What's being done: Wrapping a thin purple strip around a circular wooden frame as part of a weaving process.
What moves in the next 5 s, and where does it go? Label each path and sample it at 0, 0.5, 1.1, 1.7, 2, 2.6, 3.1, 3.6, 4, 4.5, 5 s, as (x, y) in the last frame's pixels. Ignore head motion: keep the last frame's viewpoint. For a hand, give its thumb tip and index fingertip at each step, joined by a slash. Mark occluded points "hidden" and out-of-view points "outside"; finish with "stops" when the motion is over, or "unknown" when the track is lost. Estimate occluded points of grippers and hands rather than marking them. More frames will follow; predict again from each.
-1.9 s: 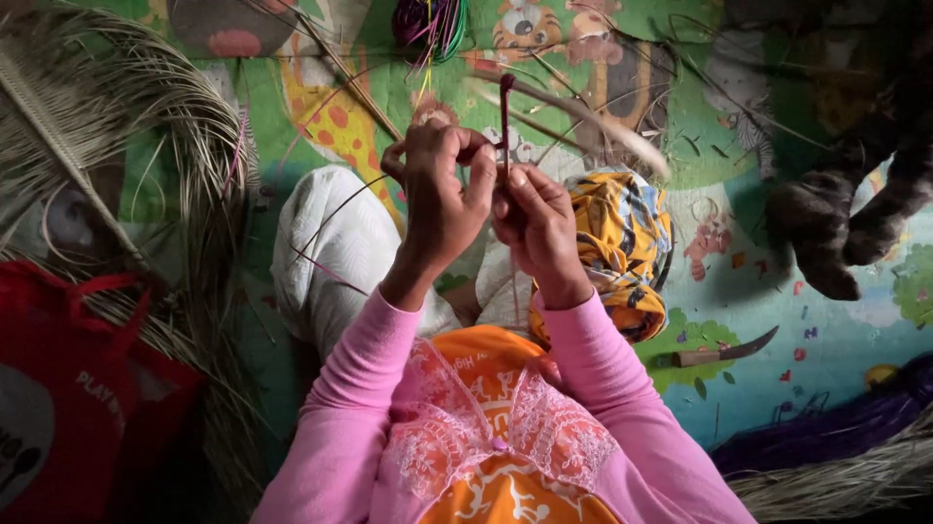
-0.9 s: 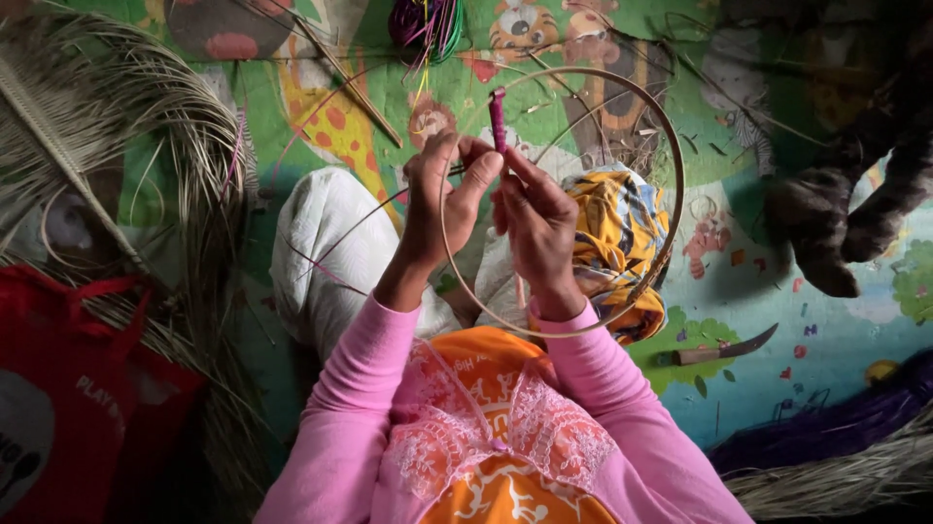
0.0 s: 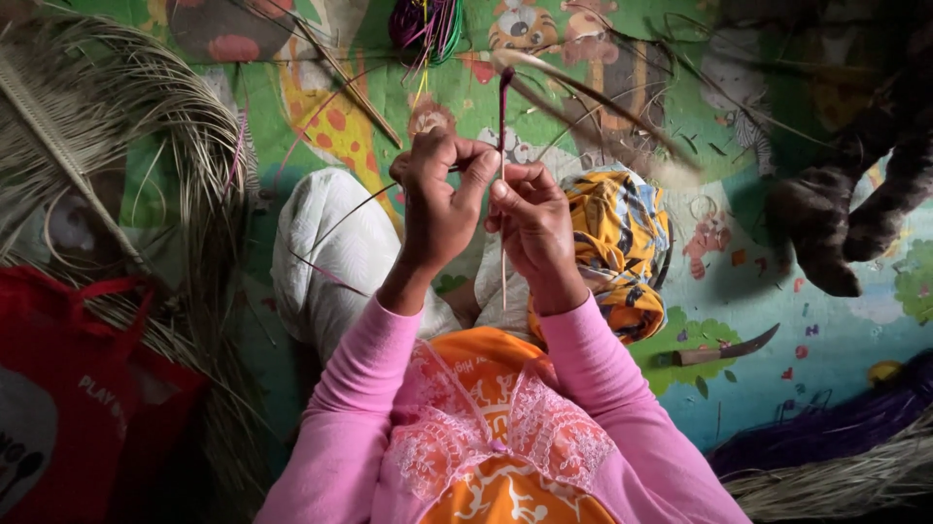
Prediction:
wooden hoop with purple-wrapped cross stick: (547, 134) (508, 196) (521, 193) (537, 123) (519, 192) (554, 155) (481, 114) (524, 171) (505, 86) (505, 159) (531, 153)
thin purple strip: (376, 195) (384, 201) (379, 197) (366, 192) (376, 201) (359, 179) (366, 184) (376, 199) (370, 192) (378, 200) (371, 191)
right hand: (495, 186)/(505, 172) (507, 175)/(492, 178) (491, 183)/(496, 178) (490, 184)/(495, 177) (512, 179)/(492, 191) (499, 181)/(504, 175) (511, 174)/(502, 173) (502, 178)/(493, 189) (507, 178)/(504, 178) (518, 173)/(500, 178) (500, 179)/(502, 176)

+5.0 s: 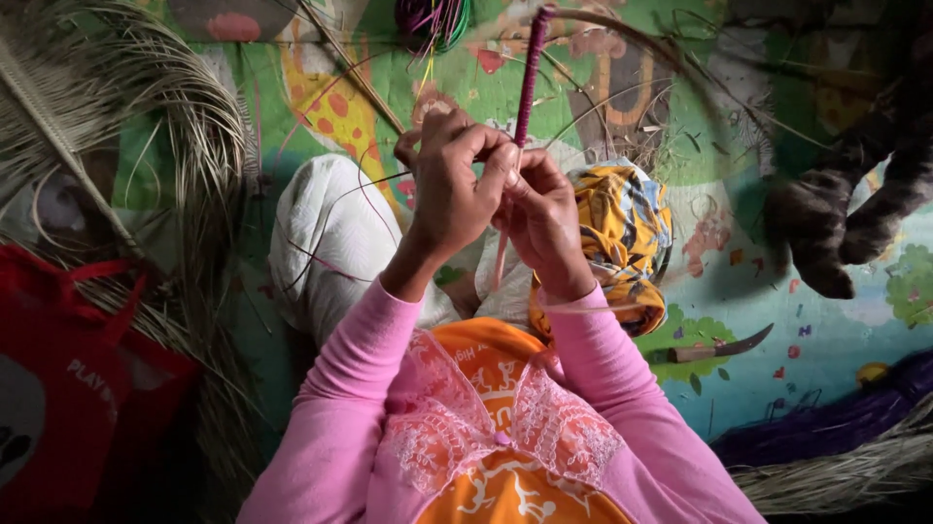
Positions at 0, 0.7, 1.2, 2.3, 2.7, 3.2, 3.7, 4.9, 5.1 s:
wooden hoop with purple-wrapped cross stick: (542, 146) (570, 89) (578, 143) (712, 114) (636, 106) (635, 115) (632, 111) (561, 141) (561, 138)
thin purple strip: (379, 179) (374, 175) (397, 213) (399, 104) (449, 68) (462, 70) (480, 83) (441, 115) (450, 125)
right hand: (508, 172)/(510, 168) (519, 170)/(517, 159) (516, 173)/(526, 144) (643, 132)/(659, 120) (624, 134)/(641, 119) (629, 137)/(647, 119) (616, 153)/(614, 132) (557, 177)/(562, 152) (557, 178)/(562, 151)

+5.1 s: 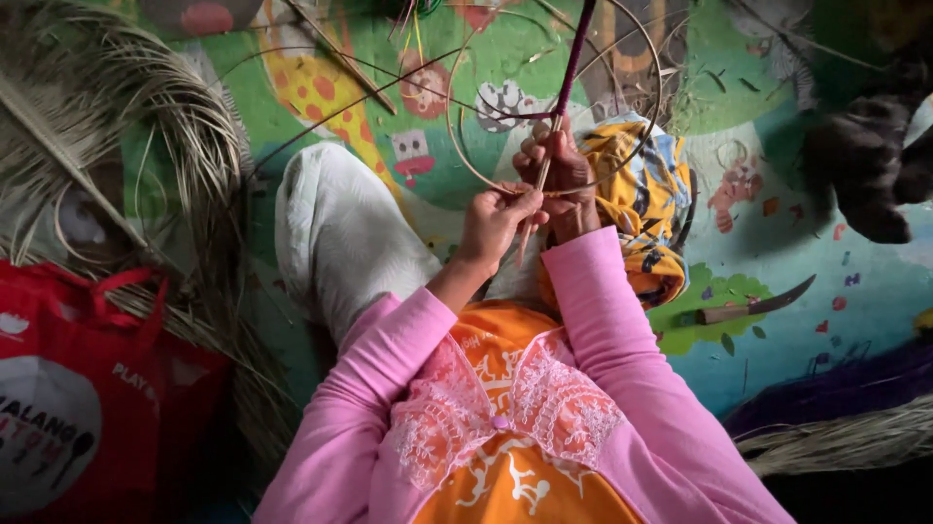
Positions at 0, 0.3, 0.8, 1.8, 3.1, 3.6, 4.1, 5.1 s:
wooden hoop with purple-wrapped cross stick: (558, 90) (559, 93) (553, 101) (506, 159) (599, 60) (617, 53) (598, 63) (589, 71)
thin purple strip: (437, 90) (437, 94) (427, 88) (469, 141) (434, 69) (451, 59) (454, 62) (467, 73)
left hand: (543, 191)/(537, 192) (555, 191)/(544, 190) (527, 196)/(482, 168) (416, 75)/(426, 112) (529, 258)/(502, 218) (555, 193)/(554, 183) (547, 181)/(537, 179) (544, 181)/(533, 182)
right hand: (558, 135)/(562, 105) (560, 137)/(564, 107) (546, 136)/(551, 116) (510, 160)/(510, 146) (579, 94)/(583, 63) (595, 103)/(593, 88) (587, 106)/(574, 104) (559, 160)/(585, 94)

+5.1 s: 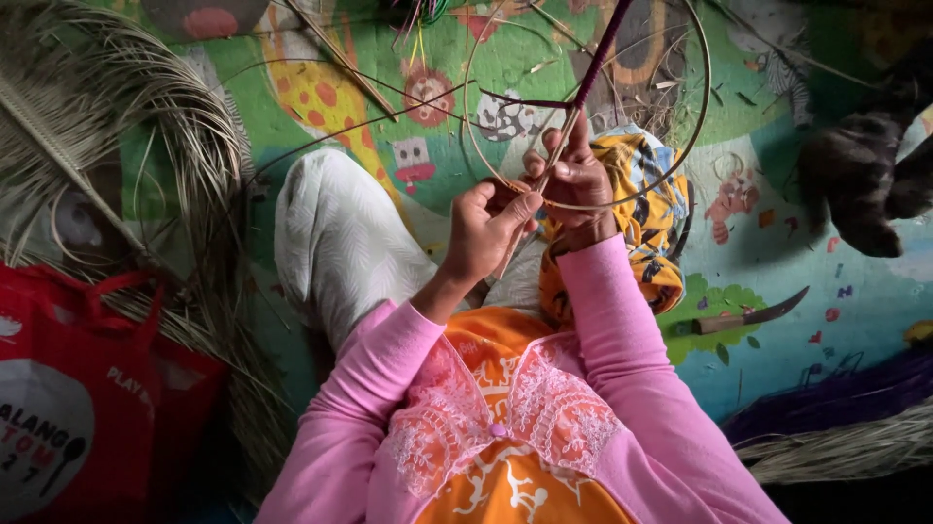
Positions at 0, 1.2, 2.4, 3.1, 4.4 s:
wooden hoop with purple-wrapped cross stick: (586, 87) (544, 95) stops
thin purple strip: (466, 86) (444, 97) (451, 97) stops
left hand: (540, 193)/(529, 193) (521, 188)/(510, 192) (517, 189)/(508, 189) (525, 192)/(511, 190) (528, 194)/(509, 194)
right hand: (556, 172)/(581, 109) (529, 169)/(539, 111) (530, 168)/(537, 108) (530, 169)/(539, 113) (530, 171)/(536, 117)

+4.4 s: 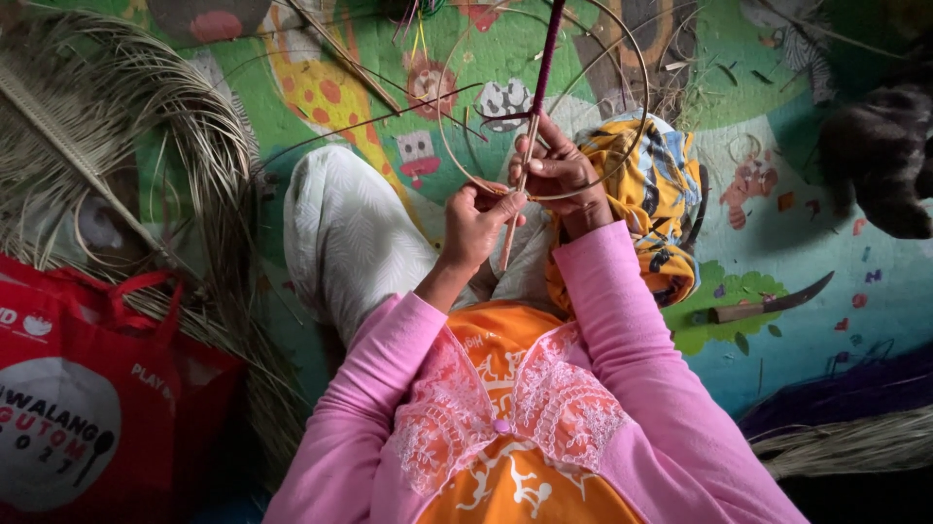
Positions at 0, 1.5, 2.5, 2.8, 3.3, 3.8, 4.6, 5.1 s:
wooden hoop with purple-wrapped cross stick: (542, 95) (652, 108) (655, 102) (648, 110) (625, 90) (579, 115) (572, 114) (570, 113)
thin purple strip: (452, 99) (522, 157) (470, 109) (426, 123) (505, 122) (416, 156) stops
thin pale wooden stick: hidden hidden (557, 5) (555, 25) (484, 115) (575, 128) (573, 122) (571, 121)
left hand: (527, 193)/(510, 194) (514, 142)/(505, 155) (566, 55)/(554, 43) (531, 29)/(529, 27) (412, 107)/(418, 96) (528, 139)/(518, 141) (537, 131)/(520, 139) (537, 128)/(520, 136)
right hand: (531, 169)/(535, 114) (625, 135)/(627, 116) (636, 122)/(638, 114) (629, 125)/(629, 118) (602, 121)/(607, 105) (556, 143)/(559, 141) (572, 135)/(562, 133) (564, 125)/(556, 140)

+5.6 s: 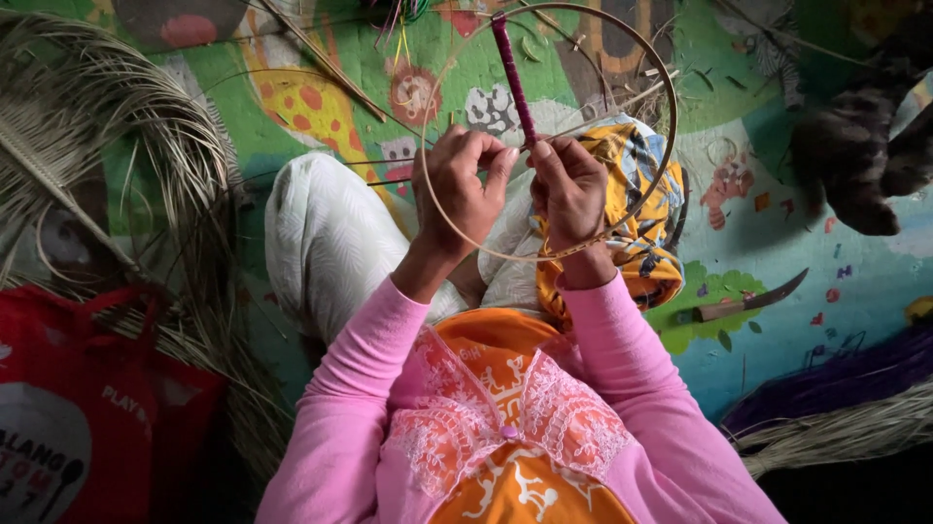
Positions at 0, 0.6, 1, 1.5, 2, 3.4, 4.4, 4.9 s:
wooden hoop with purple-wrapped cross stick: (545, 131) (550, 128) (552, 125) (546, 124) (520, 149) (502, 210) (542, 162) (532, 146)
thin purple strip: (394, 180) (397, 180) (400, 184) (393, 188) (488, 209) (469, 223) (469, 166) (372, 172)
thin pale wooden stick: (551, 137) (554, 134) (559, 129) (557, 124) (551, 130) (523, 169) (548, 147) (527, 146)
left hand: (515, 148)/(498, 156) (509, 148)/(504, 148) (511, 147)/(505, 147) (514, 139)/(513, 136) (507, 111)/(509, 133) (502, 206)/(499, 192) (425, 129)/(430, 133) (511, 154)/(504, 160)
right hand: (538, 144)/(532, 157) (542, 136)/(534, 155) (544, 134)/(536, 154) (539, 136)/(532, 144) (514, 153)/(525, 171) (483, 207)/(500, 210) (528, 167)/(529, 174) (518, 152)/(521, 154)

